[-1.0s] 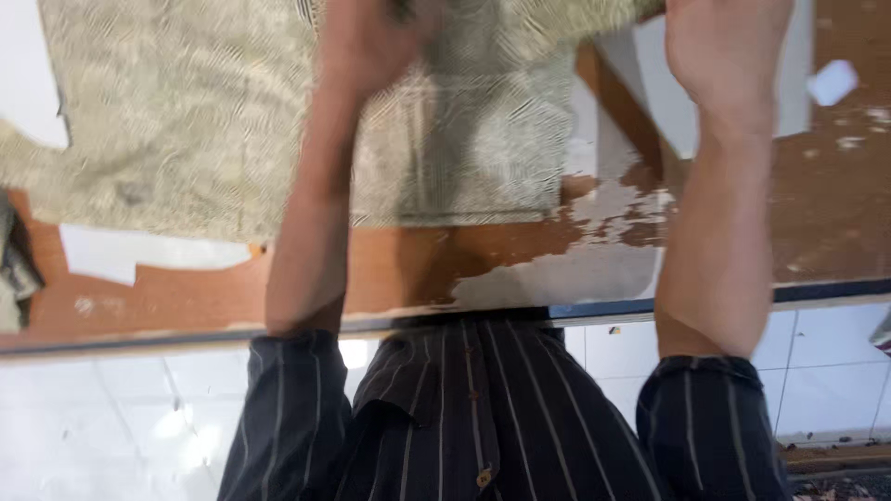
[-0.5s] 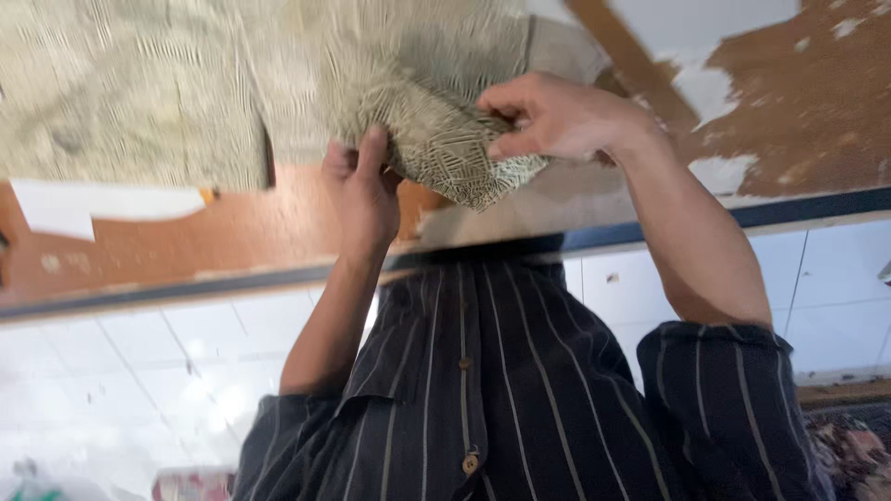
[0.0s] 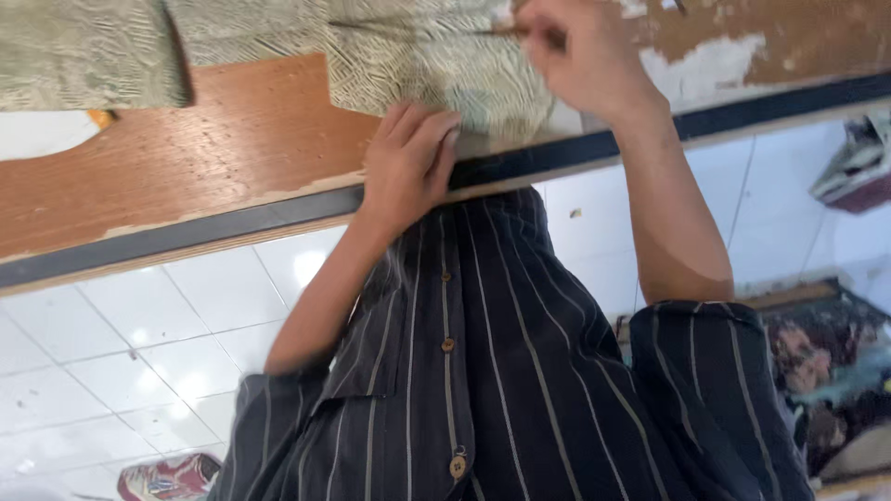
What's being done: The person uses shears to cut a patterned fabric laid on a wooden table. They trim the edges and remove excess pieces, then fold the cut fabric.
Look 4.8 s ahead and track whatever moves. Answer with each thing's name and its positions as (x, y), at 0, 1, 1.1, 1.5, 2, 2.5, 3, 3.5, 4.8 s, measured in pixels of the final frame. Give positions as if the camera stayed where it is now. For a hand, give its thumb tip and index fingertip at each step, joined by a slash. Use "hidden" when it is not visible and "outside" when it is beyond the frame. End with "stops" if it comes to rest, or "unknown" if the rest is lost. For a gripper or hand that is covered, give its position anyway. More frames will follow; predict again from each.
green patterned fabric strip: (439, 72) (467, 68) (473, 70) (471, 66) (475, 73) (474, 83) (449, 78) (420, 39) outside
left hand: (437, 142)/(447, 117) (464, 85)/(468, 52) (461, 79)/(455, 51) (477, 92)/(468, 67) (467, 92)/(460, 71) (452, 67)/(440, 73) (341, 67)/(340, 78) (435, 115)/(436, 99) outside
right hand: (530, 43)/(524, 35) (525, 75)/(542, 69) (519, 92)/(534, 74) (514, 84)/(526, 79) (520, 84)/(527, 81) (533, 92)/(545, 81) (521, 83)/(524, 64) outside/(499, 14) outside

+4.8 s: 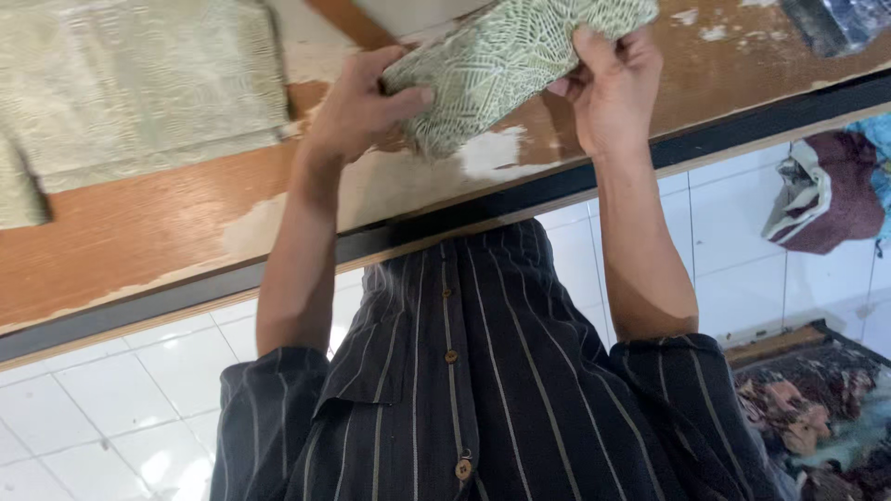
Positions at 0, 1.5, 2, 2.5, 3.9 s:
green patterned fabric strip: (508, 67) (541, 73) (603, 13) outside (429, 94)
left hand: (426, 101)/(420, 86) (498, 74)/(511, 73) (575, 82)/outside outside (553, 45)/(552, 41)
right hand: (586, 30)/(602, 5) (551, 68)/(544, 61) outside (588, 24)/outside (637, 58)/(640, 54)

